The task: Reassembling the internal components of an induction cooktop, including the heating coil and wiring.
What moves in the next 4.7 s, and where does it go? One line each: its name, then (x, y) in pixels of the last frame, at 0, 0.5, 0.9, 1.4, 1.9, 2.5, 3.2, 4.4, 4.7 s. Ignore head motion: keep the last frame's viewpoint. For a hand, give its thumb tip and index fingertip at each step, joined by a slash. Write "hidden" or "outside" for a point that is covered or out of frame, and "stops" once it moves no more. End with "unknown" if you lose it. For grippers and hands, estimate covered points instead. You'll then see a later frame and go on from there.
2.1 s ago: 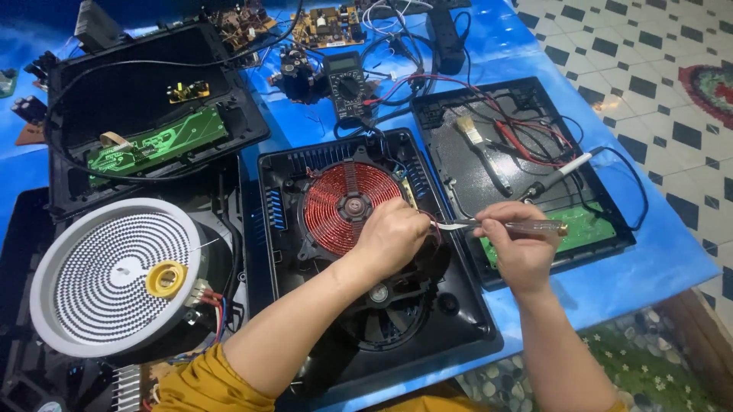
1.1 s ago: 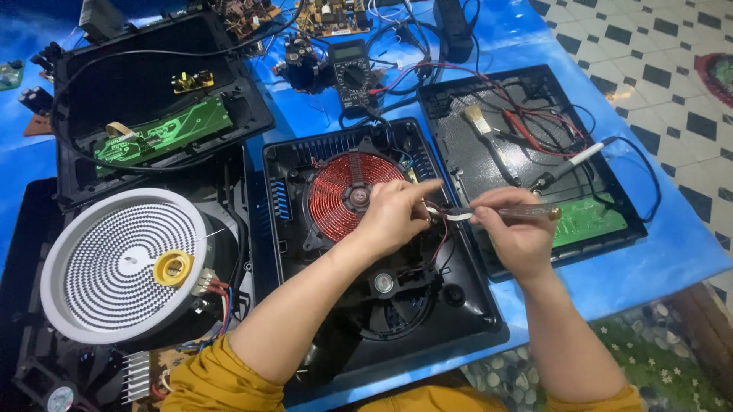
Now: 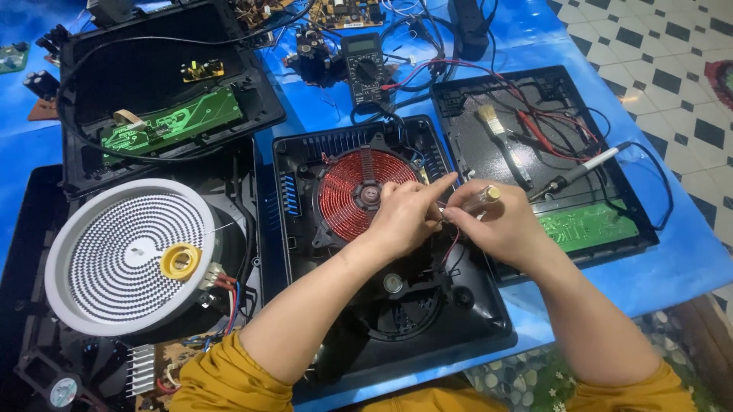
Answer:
left hand: (436, 229)/(452, 174) (437, 232)/(437, 214) (441, 228)/(439, 217) (447, 231)/(435, 221) (443, 230)/(437, 220) (429, 212)/(440, 196) (440, 232)/(437, 224) stops
right hand: (447, 212)/(448, 207) (449, 211)/(443, 197) (443, 202)/(448, 188) (449, 218)/(442, 205) (437, 211)/(449, 199) (445, 204)/(455, 189) (436, 213)/(448, 201) (441, 216)/(450, 204) (442, 222)/(443, 196)

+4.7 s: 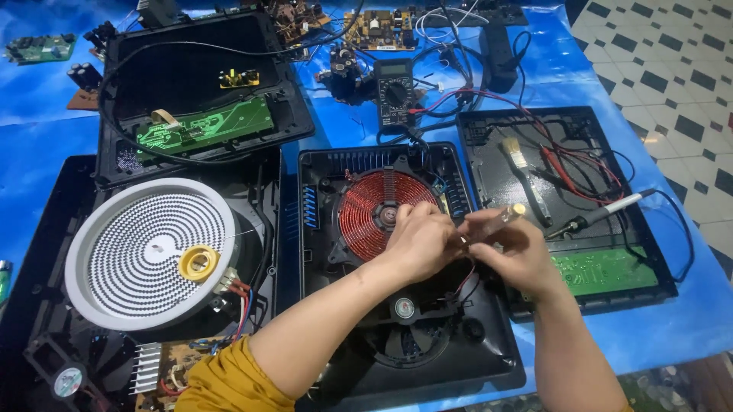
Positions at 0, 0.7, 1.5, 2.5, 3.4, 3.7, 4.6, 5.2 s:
clear-handled screwdriver with brass cap: (495, 224) (489, 222) (491, 220) (499, 221) (488, 219) (482, 214) (478, 208) (474, 212)
left hand: (459, 256)/(457, 250) (462, 256)/(459, 250) (473, 252)/(478, 228) (477, 249)/(491, 220) (469, 247)/(484, 226) (473, 247)/(475, 233) (477, 242)/(472, 230) (468, 242)/(473, 221)
right hand: (465, 249)/(468, 224) (475, 236)/(474, 215) (469, 233)/(491, 209) (483, 223)/(514, 195) (496, 229)/(485, 211) (485, 229)/(481, 213) (461, 212)/(471, 196) (464, 216)/(474, 196)

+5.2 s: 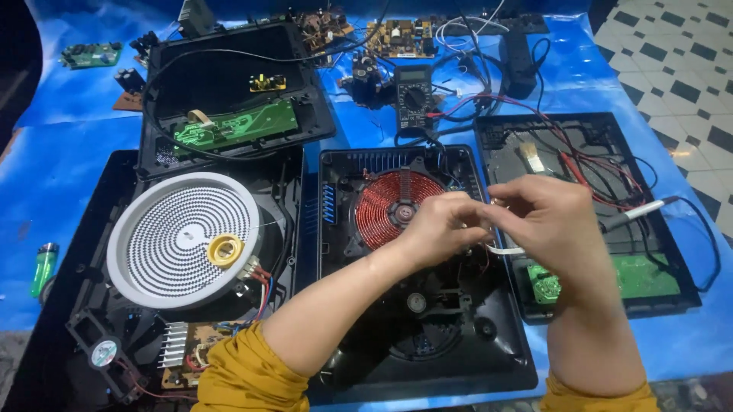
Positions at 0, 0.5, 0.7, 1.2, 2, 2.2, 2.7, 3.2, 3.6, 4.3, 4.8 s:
clear-handled screwdriver with brass cap: (493, 206) (499, 212) (493, 213) (494, 215) (496, 228) (504, 237) (500, 223) (501, 219) (497, 224) (562, 294) (536, 301)
left hand: (487, 238)/(492, 217) (484, 239)/(489, 229) (485, 243)/(495, 217) (491, 246)/(492, 229) (488, 249)/(486, 237) (488, 252)/(493, 231) (493, 244)/(486, 232) (484, 248)/(489, 233) (484, 255)/(485, 237) (299, 285)/(297, 272) (337, 245)/(342, 242)
right hand: (482, 209)/(493, 191) (484, 214)/(506, 213) (490, 234)/(479, 201) (489, 219)/(504, 208) (488, 247)/(494, 232) (493, 261)/(488, 240) (489, 241)/(499, 229) (474, 218)/(503, 226) (486, 238)/(491, 219) (568, 297)/(582, 277) (535, 308)/(549, 289)

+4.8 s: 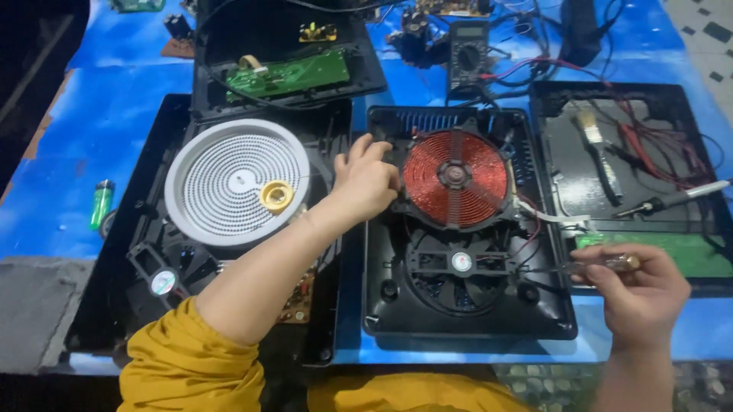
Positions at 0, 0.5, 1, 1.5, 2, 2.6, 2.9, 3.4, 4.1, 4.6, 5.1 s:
clear-handled screwdriver with brass cap: (596, 264) (416, 143) (367, 160) (408, 168) (410, 170) (385, 161) (383, 157) (420, 171) (480, 195) (481, 206) (486, 211)
left hand: (388, 196)/(392, 194) (371, 184)/(376, 177) (353, 171)/(360, 162) (359, 181)/(361, 161) (364, 179)/(365, 162) (386, 188)/(379, 167) (386, 186)/(387, 161) (388, 186)/(385, 152) (384, 190)/(392, 189) (387, 199)/(392, 194) (390, 209)/(396, 191)
right hand: (593, 271)/(613, 253) (408, 154)/(410, 137) (385, 176)/(377, 164) (415, 170)/(407, 155) (417, 166)/(408, 154) (392, 166)/(388, 157) (389, 162)/(385, 152) (372, 153)/(372, 144) (499, 185)/(503, 176) (492, 199)/(490, 189) (498, 205)/(495, 196)

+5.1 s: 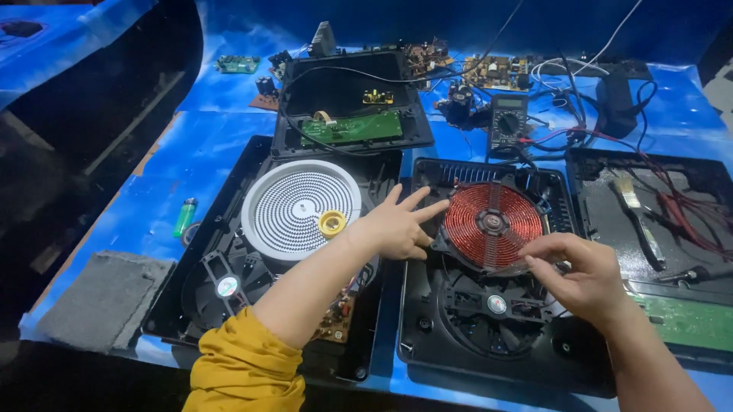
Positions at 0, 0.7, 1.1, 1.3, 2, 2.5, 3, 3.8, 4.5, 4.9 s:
clear-handled screwdriver with brass cap: (518, 267) (517, 273) (518, 274) (516, 278) (511, 283) (514, 287) (523, 289) (533, 287) (523, 266) (514, 258)
left hand: (424, 259)/(430, 242) (419, 253)/(428, 244) (428, 232)/(432, 224) (428, 227)/(430, 213) (426, 245)/(439, 201) (424, 244)/(438, 202) (425, 241)/(435, 209) (427, 222)/(427, 215) (432, 195)/(429, 194) (448, 213)/(466, 206)
right hand: (530, 262)/(526, 253) (531, 272)/(527, 265) (534, 277)/(531, 266) (534, 278)/(531, 269) (523, 281)/(520, 274) (530, 286)/(528, 277) (540, 293)/(537, 281) (552, 288)/(548, 279) (555, 264)/(543, 254) (545, 247)/(537, 239)

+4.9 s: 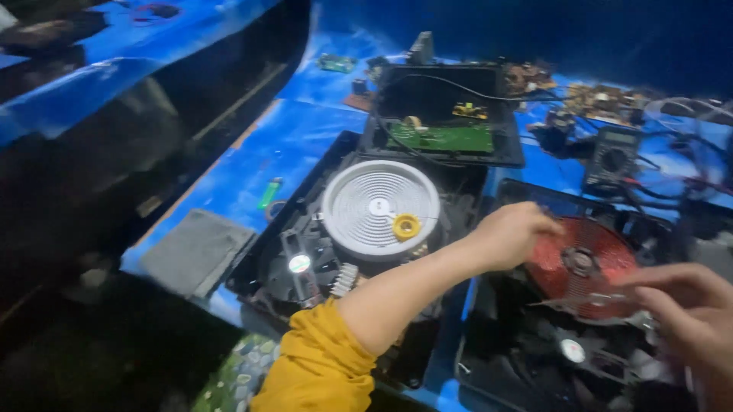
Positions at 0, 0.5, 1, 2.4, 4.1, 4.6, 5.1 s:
clear-handled screwdriver with brass cap: (601, 299) (576, 276) (663, 266) (617, 258) hidden hidden hidden
left hand: (535, 237)/(557, 233) (536, 254)/(545, 242) (534, 253)/(539, 243) (521, 269)/(524, 263) (517, 273)/(517, 266) (515, 269)/(515, 265) (511, 271)/(518, 272)
right hand: (644, 295)/(635, 284) (615, 272)/(620, 247) (711, 265)/(701, 258) (625, 253)/(630, 249) unknown

